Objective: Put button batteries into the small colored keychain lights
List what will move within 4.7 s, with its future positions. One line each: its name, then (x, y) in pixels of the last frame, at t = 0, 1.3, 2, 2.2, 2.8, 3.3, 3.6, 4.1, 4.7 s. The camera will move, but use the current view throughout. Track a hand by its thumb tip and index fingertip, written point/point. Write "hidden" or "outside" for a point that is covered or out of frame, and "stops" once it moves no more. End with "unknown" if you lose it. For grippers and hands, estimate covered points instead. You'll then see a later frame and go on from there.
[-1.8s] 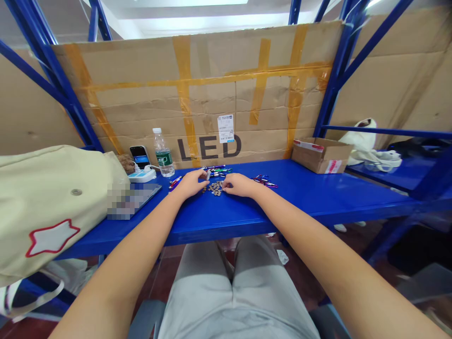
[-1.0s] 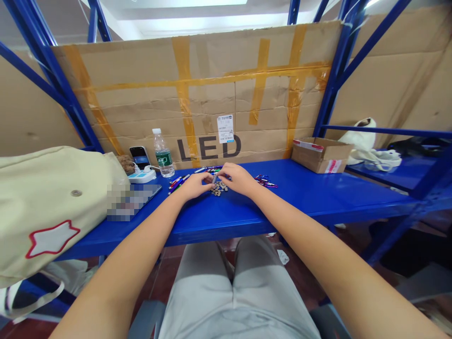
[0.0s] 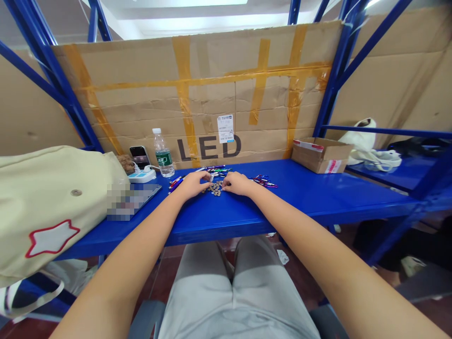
right hand: (224, 188)/(223, 189) (219, 177)/(222, 181) (220, 178)/(218, 176) (218, 180)/(213, 179) (220, 185)/(219, 183) (222, 189)/(219, 190) (220, 191)/(217, 192) (216, 193)/(218, 193) (210, 192)/(214, 193)

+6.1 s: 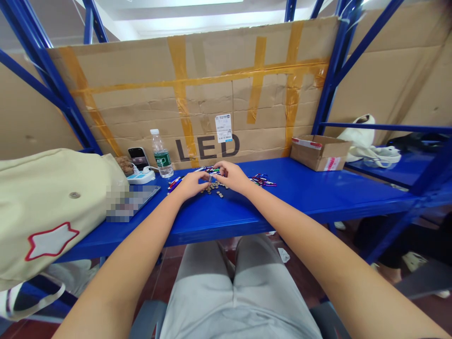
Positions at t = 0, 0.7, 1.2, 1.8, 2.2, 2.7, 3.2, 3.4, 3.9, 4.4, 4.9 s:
silver keychain light: (210, 178) (203, 172) (206, 174) (211, 180) (217, 177) (219, 177) (222, 175) (222, 173) (221, 173) (221, 175) (222, 172)
left hand: (210, 183)/(211, 181) (204, 177)/(204, 175) (206, 179)/(206, 178) (211, 184)/(214, 183) (216, 181)/(219, 183) (218, 179)/(220, 182) (218, 178)/(220, 177) (220, 177)/(222, 176) (218, 176)/(220, 174) (221, 177)/(223, 177) (221, 175)/(220, 173)
right hand: (217, 175)/(214, 169) (238, 185)/(241, 186) (240, 187)/(241, 188) (233, 176)/(233, 178) (225, 173)/(225, 174) (224, 174)/(227, 179) (225, 174)/(229, 178) (226, 168)/(228, 176) (224, 167)/(225, 180) (224, 169)/(227, 174) (224, 162)/(225, 178)

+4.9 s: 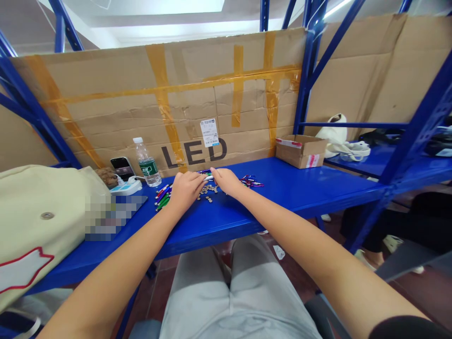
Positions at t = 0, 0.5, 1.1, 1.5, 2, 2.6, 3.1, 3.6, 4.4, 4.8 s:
silver keychain light: (209, 177) (198, 172) (197, 173) (199, 176) (200, 177) (200, 179) (200, 179) (203, 184) (200, 171) hidden
keychain light end cap: hidden hidden (242, 180) (242, 180) (235, 174) (209, 176) (209, 179) hidden hidden hidden
left hand: (208, 181)/(208, 178) (198, 174)/(199, 173) (197, 177)/(198, 176) (199, 179)/(200, 178) (201, 179)/(202, 179) (208, 179)/(206, 186) (208, 179)/(207, 185) (207, 186)/(204, 192) (201, 171)/(198, 175) (189, 176)/(187, 176)
right hand: (211, 167)/(213, 183) (233, 167)/(235, 171) (243, 184)/(244, 183) (244, 183)/(246, 182) (237, 178)/(238, 179) (211, 186)/(212, 180) (211, 185)/(213, 182) (214, 178)/(216, 182) (223, 166)/(225, 171) (224, 175)/(225, 178)

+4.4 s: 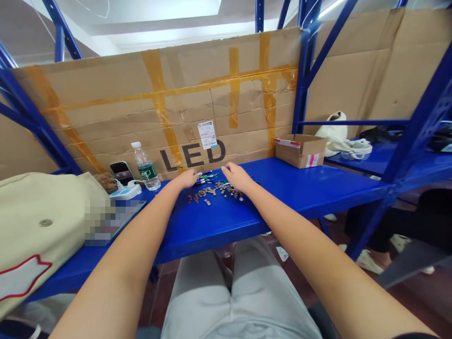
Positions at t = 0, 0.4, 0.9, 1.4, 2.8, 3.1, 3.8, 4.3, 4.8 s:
silver keychain light: hidden hidden (180, 180) (199, 187) (202, 187) (200, 185) (203, 193) stops
left hand: (200, 174)/(197, 178) (188, 180)/(186, 179) (182, 186)/(184, 180) (200, 193)/(204, 187) (201, 191)/(205, 188) (200, 191)/(202, 189) (203, 196)/(206, 197) stops
right hand: (221, 168)/(223, 173) (222, 177)/(223, 180) (228, 192)/(226, 192) (221, 202)/(220, 201) (212, 197)/(212, 193) (210, 205)/(211, 204) (207, 192)/(206, 190) (206, 192)/(206, 192) (206, 192)/(207, 194)

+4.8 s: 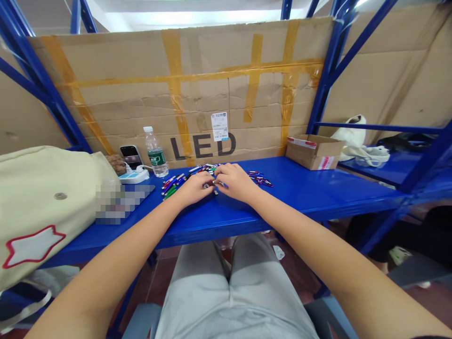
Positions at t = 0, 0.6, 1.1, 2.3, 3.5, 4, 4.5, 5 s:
silver keychain light: (213, 183) (207, 177) (207, 175) (213, 186) (217, 176) (218, 176) (207, 172) (206, 176)
left hand: (214, 186)/(217, 187) (207, 182)/(210, 180) (209, 179)/(210, 179) (216, 186)/(220, 185) (217, 179)/(219, 177) (216, 177)/(218, 174) (208, 172)/(209, 171) (211, 173)/(203, 182)
right hand: (217, 183)/(217, 185) (244, 162)/(245, 165) (242, 189)/(241, 187) (221, 184)/(222, 188) (220, 174)/(223, 180) (222, 172)/(228, 185) (267, 180)/(270, 182) (208, 177)/(217, 183)

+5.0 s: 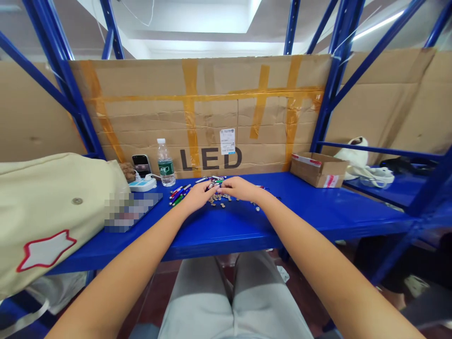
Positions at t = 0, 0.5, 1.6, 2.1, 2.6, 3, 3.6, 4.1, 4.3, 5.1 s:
silver keychain light: (215, 188) (216, 187) (218, 188) (217, 187) (217, 177) hidden hidden hidden hidden hidden
black keychain light: hidden hidden hidden hidden hidden hidden (201, 181) (207, 181) (216, 187) (224, 185)
right hand: (217, 189)/(225, 195) (218, 187)/(218, 195) (223, 188)/(225, 187) (223, 188)/(224, 187) (233, 183)/(233, 183) (232, 196)/(233, 196) (228, 198)/(229, 197) (228, 191)/(228, 190) (228, 184)/(227, 183) (228, 180)/(228, 182)

